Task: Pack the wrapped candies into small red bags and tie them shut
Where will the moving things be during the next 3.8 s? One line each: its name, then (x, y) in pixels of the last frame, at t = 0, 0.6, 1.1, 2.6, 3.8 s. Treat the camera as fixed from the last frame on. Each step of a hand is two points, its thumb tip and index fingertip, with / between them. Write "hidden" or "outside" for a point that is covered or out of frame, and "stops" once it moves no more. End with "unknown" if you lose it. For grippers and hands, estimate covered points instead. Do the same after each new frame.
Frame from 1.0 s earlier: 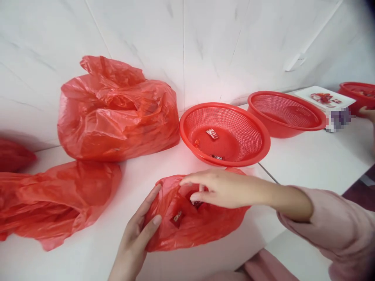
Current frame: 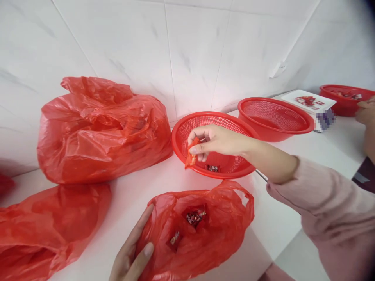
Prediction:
small red plastic bag: (196, 230) (197, 234) (196, 233) (190, 240) (187, 229)
orange-red wrapped candy: (191, 158) (188, 233) stops
dark brown wrapped candy: (213, 168) (209, 158) (207, 151) hidden hidden
white and red candy packet: (206, 143) (206, 143) (206, 143) (206, 143) (198, 215)
left hand: (151, 233)/(150, 208) (152, 240)/(148, 206) (151, 236)/(146, 207) (133, 267)/(114, 227) (145, 240)/(138, 224)
right hand: (190, 154)/(191, 153) (192, 163)/(184, 160) (209, 156)/(207, 154) (248, 213)/(239, 203) (193, 198)/(192, 192)

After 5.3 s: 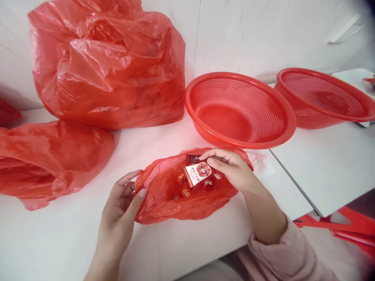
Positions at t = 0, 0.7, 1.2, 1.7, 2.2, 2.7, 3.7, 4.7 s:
small red plastic bag: (187, 187) (188, 187) (187, 187) (186, 189) (188, 188) (188, 186) (186, 186) (196, 232)
white and red candy packet: (198, 173) (206, 180) (209, 181) (205, 181) hidden hidden hidden hidden
left hand: (146, 186)/(139, 172) (147, 187)/(142, 173) (147, 189)/(141, 173) (147, 189)/(142, 173) (149, 195)/(142, 177) (150, 197)/(142, 177) (149, 197)/(143, 178) (41, 202)/(50, 202)
right hand: (206, 160)/(201, 161) (209, 158)/(207, 159) (211, 158)/(210, 159) (208, 158)/(205, 160) (197, 180)/(193, 181) (191, 181)/(187, 165) (192, 176)/(187, 176) (360, 123)/(339, 133)

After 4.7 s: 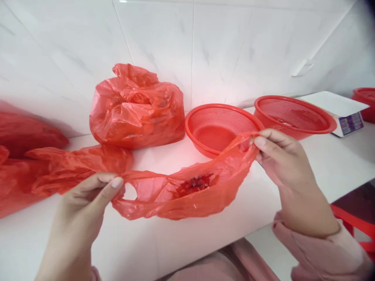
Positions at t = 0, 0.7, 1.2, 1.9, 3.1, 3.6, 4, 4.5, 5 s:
small red plastic bag: (187, 191) (175, 160) (171, 181) (174, 193) (176, 190) (174, 190) (178, 203) (179, 201) (183, 210)
left hand: (122, 180)/(119, 184) (102, 149)/(100, 141) (104, 150)/(109, 136) (171, 161)/(160, 186) (162, 171)/(172, 164) (138, 181)/(143, 185) (173, 182)/(171, 194) (160, 179)/(160, 192) (176, 191)/(176, 200)
right hand: (254, 141)/(253, 145) (246, 91)/(251, 107) (255, 252)/(227, 240) (165, 168)/(152, 144) (193, 166)/(194, 172) (207, 170)/(208, 177) (184, 181)/(182, 183) (194, 174)/(192, 177) (189, 189)/(189, 191)

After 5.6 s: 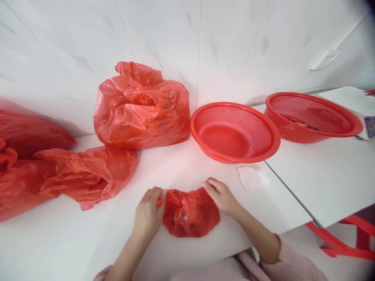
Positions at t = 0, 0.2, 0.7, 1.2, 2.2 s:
left hand: (165, 191)/(164, 204) (148, 203)/(146, 216) (179, 190)/(187, 199) (185, 188)/(186, 208) (182, 195)/(183, 195)
right hand: (203, 183)/(210, 194) (219, 180)/(231, 191) (181, 192)/(200, 193) (184, 177)/(186, 182) (191, 198)/(188, 190)

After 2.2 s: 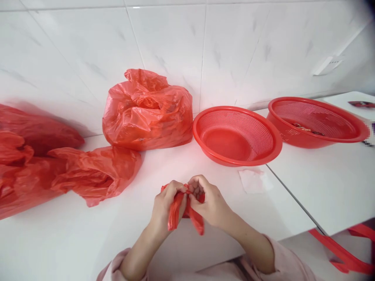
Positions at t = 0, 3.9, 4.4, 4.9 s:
red plastic colander basket: (316, 123) (244, 128) (248, 127) (241, 129)
left hand: (183, 196)/(184, 195) (189, 160)/(191, 161) unknown
right hand: (192, 198)/(189, 191) (272, 156)/(275, 151) (258, 158)/(263, 147) (208, 183)/(203, 180)

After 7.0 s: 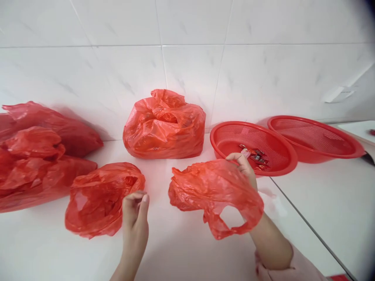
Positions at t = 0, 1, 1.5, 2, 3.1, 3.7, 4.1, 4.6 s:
small red plastic bag: (216, 195) (191, 209) (206, 213) (225, 224) (219, 225) (220, 223) (215, 218) (221, 220)
bunch of dark red wrapped candies: (261, 162) (261, 162) (261, 162) (261, 162) (256, 162) (231, 186) (210, 212) (210, 210)
left hand: (151, 198)/(145, 200) (172, 199)/(162, 187) (171, 208)/(175, 195) (187, 200)/(191, 188) (185, 197)/(186, 190) (188, 198)/(189, 189) stops

